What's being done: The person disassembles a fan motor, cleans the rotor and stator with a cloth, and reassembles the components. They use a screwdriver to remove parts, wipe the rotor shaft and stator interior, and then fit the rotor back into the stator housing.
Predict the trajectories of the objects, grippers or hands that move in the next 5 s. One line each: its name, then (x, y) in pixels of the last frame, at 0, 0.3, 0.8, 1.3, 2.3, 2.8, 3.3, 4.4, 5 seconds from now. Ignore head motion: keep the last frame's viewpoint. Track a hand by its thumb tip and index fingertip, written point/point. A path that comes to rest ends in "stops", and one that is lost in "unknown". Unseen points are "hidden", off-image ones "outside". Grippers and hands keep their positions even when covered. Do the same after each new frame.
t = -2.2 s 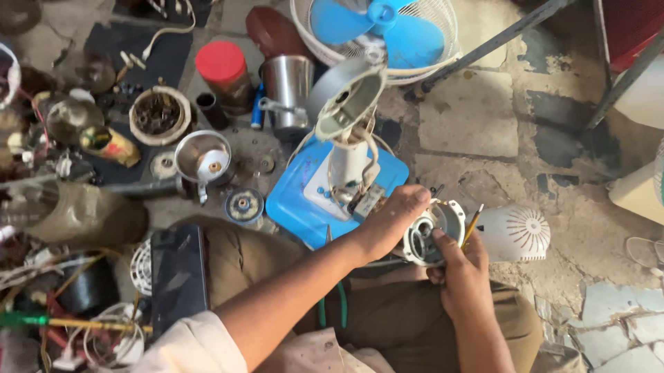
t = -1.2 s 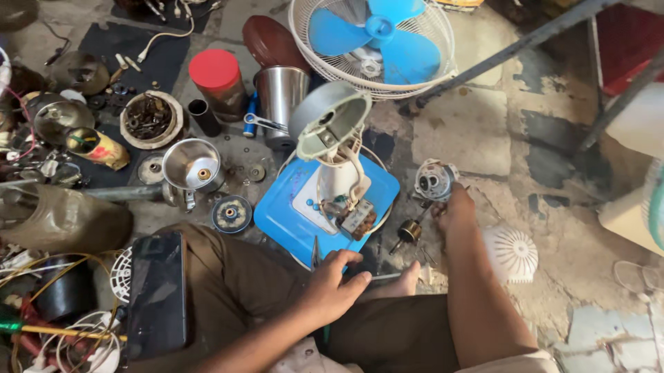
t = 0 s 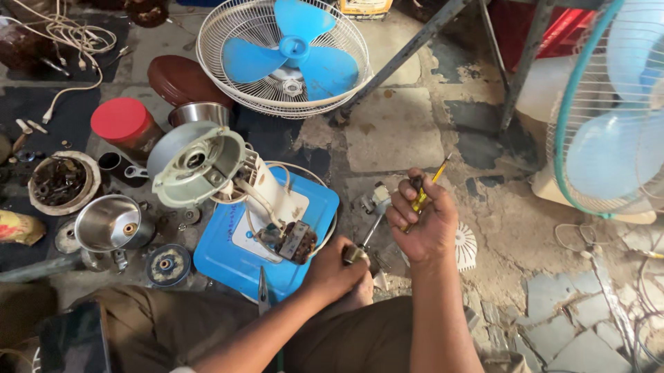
small yellow screwdriver: (427, 189) (429, 200) (419, 279) (425, 288) (374, 272) (360, 284) (366, 287) (396, 206) hidden
motor rotor with steel shaft: (356, 254) (337, 245) (324, 228) (299, 238) (290, 250) (275, 250) (271, 245) (262, 293) (276, 270)
dirty greyish cloth: hidden hidden outside outside outside outside outside outside (530, 349)
left hand: (364, 261)/(353, 252) (346, 254)/(344, 232) (331, 256)/(314, 210) (302, 267)/(287, 216) (288, 273)/(285, 226) (262, 270)/(277, 229) (255, 261)/(270, 226) (286, 301)/(279, 268) (289, 286)/(279, 249)
right hand: (433, 183)/(418, 177) (428, 179)/(425, 181) (393, 261)/(399, 241) (377, 269)/(390, 244) (331, 258)/(338, 244) (322, 259)/(328, 243) (350, 255)/(356, 244) (392, 203)/(387, 201) (573, 350)/(573, 354)

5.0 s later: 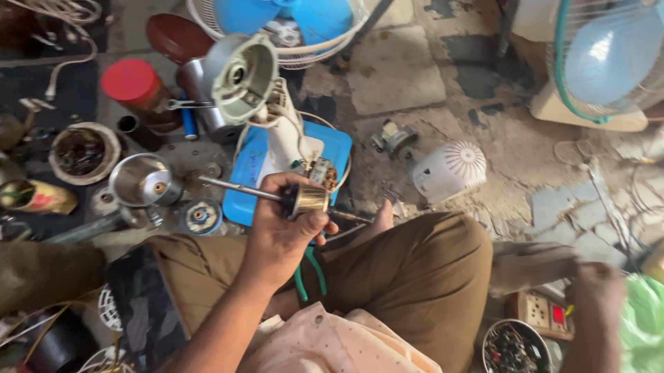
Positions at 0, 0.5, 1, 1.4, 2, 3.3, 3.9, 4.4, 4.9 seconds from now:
motor rotor with steel shaft: (306, 201) (342, 192) (320, 211) (306, 208) (306, 218) (369, 181) (371, 170) stops
dirty greyish cloth: (534, 266) (465, 191) (355, 267) (378, 271) (348, 273) (359, 318) (375, 263) (345, 254) (274, 272)
left hand: (321, 213)/(304, 186) (352, 185)/(340, 174) (338, 204)/(331, 197) (329, 205)/(321, 196) (330, 214)/(324, 204) (376, 193)/(353, 175) (343, 233)/(339, 230) (320, 248)/(312, 225) (373, 237)/(354, 213)
right hand: (573, 260)/(573, 265) (419, 221)/(423, 202) (358, 235)/(360, 228) (380, 227)/(368, 228) (352, 238)/(355, 240) (441, 237)/(441, 222) (418, 237)/(423, 223) (397, 228)/(392, 214) (451, 223)/(444, 208)

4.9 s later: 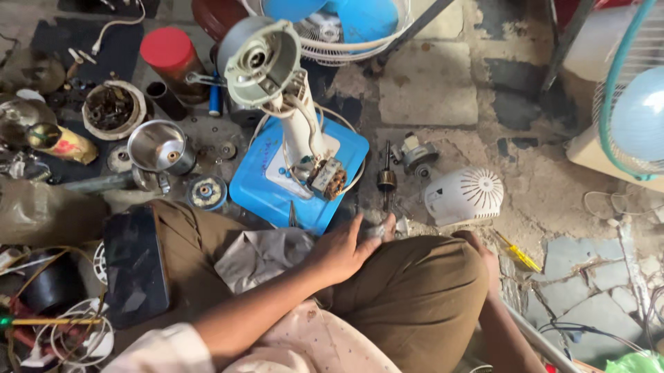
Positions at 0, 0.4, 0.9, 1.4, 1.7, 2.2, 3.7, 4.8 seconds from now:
dirty greyish cloth: (272, 259) (274, 251) (287, 256) (304, 262) (296, 261) (289, 252) (301, 268) (301, 264)
small round metal bushing: hidden hidden hidden hidden hidden hidden (348, 183) (337, 195)
left hand: (376, 246)/(361, 218) (365, 223)/(361, 219) (349, 237)/(353, 217) (335, 221)/(340, 205) (332, 226)/(329, 211) (326, 220)/(322, 209) (311, 196)/(304, 188) (319, 200)/(322, 191)
right hand: (459, 248)/(455, 232) (457, 219)/(453, 204) (378, 220)/(374, 218) (373, 217)/(371, 200) (370, 210)/(370, 209) (359, 201)/(358, 199) (353, 192)/(352, 174) (339, 206)/(342, 186)

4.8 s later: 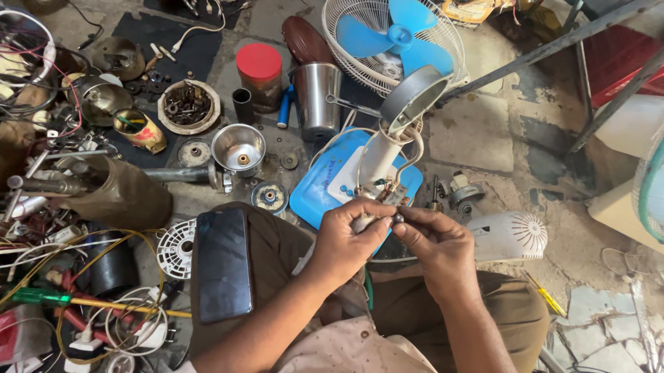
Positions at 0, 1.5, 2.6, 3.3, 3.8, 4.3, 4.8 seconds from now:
dirty greyish cloth: (348, 280) (359, 290) (362, 273) (349, 256) (415, 239) (405, 206) (397, 240)
small round metal bushing: (398, 219) (399, 227) hidden hidden hidden (429, 236) (401, 239)
left hand: (390, 221)/(394, 213) (395, 241)/(393, 219) (437, 249)/(433, 221) (412, 260)/(425, 249) (410, 231)/(410, 217) (384, 214)/(388, 203) (390, 234)/(389, 231)
right hand: (400, 229)/(404, 211) (414, 226)/(413, 230) (497, 198)/(479, 213) (449, 259)/(434, 272) (488, 288)/(486, 269) (440, 249)/(435, 229) (408, 249)/(407, 244)

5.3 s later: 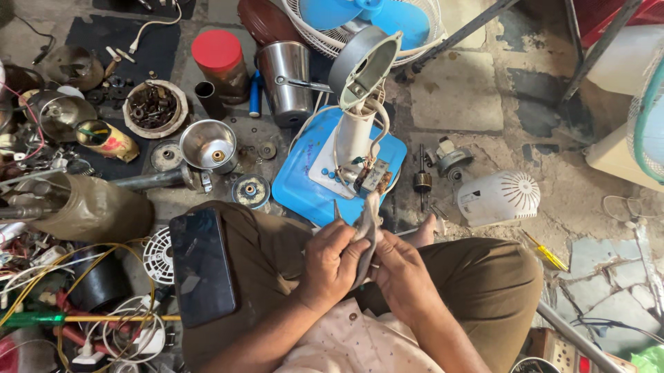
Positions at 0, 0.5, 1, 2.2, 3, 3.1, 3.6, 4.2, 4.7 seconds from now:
motor rotor with steel shaft: (422, 182) (422, 182) (420, 180) (433, 228) (321, 267) (329, 261) (340, 201) (353, 195) (356, 197)
dirty greyish cloth: (366, 236) (378, 256) (382, 249) stops
left hand: (365, 237)/(356, 241) (365, 251)/(361, 231) (346, 269)/(346, 235) (290, 242)/(252, 196) (346, 232)/(335, 193) (355, 214)/(357, 197) (354, 177)/(357, 169) (355, 175)/(356, 161) (352, 180)/(359, 164)
right hand: (381, 235)/(360, 237) (436, 194)/(432, 194) (401, 182)/(424, 184) (440, 223)/(444, 212) (351, 250)/(366, 212) (356, 245)/(369, 208) (440, 231)/(433, 224) (434, 226)/(437, 204) (421, 230)/(424, 210)

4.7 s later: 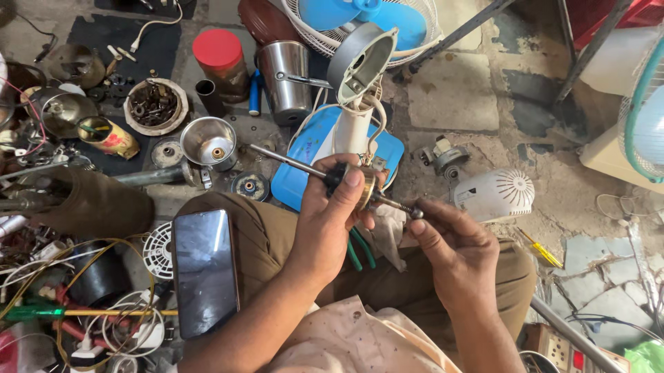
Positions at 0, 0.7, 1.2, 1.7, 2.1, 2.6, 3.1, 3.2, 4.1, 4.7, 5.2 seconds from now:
motor rotor with steel shaft: (353, 186) (359, 201) (366, 202) (367, 200) (376, 199) (368, 198) (371, 193) (383, 193) (375, 219) stops
small round metal bushing: (416, 213) (396, 208) (390, 206) (393, 205) hidden hidden hidden hidden hidden hidden hidden
left hand: (350, 175)/(357, 161) (326, 184)/(362, 181) (328, 184)/(366, 180) (331, 184)/(368, 181) (356, 189)/(376, 178) (387, 211)/(370, 187) (356, 204)/(365, 172) (375, 236)/(367, 191) (397, 233)/(383, 202) (399, 237)/(384, 202) (398, 239)/(383, 202)
right hand: (417, 225)/(420, 206) (387, 221)/(395, 197) (384, 217)/(391, 196) (386, 216)/(396, 197) (403, 218)/(408, 203) (409, 233)/(398, 234) (412, 197)/(401, 189) (423, 193)/(407, 188) (391, 218)/(396, 208) (392, 221)/(399, 215) (397, 224)/(394, 201)

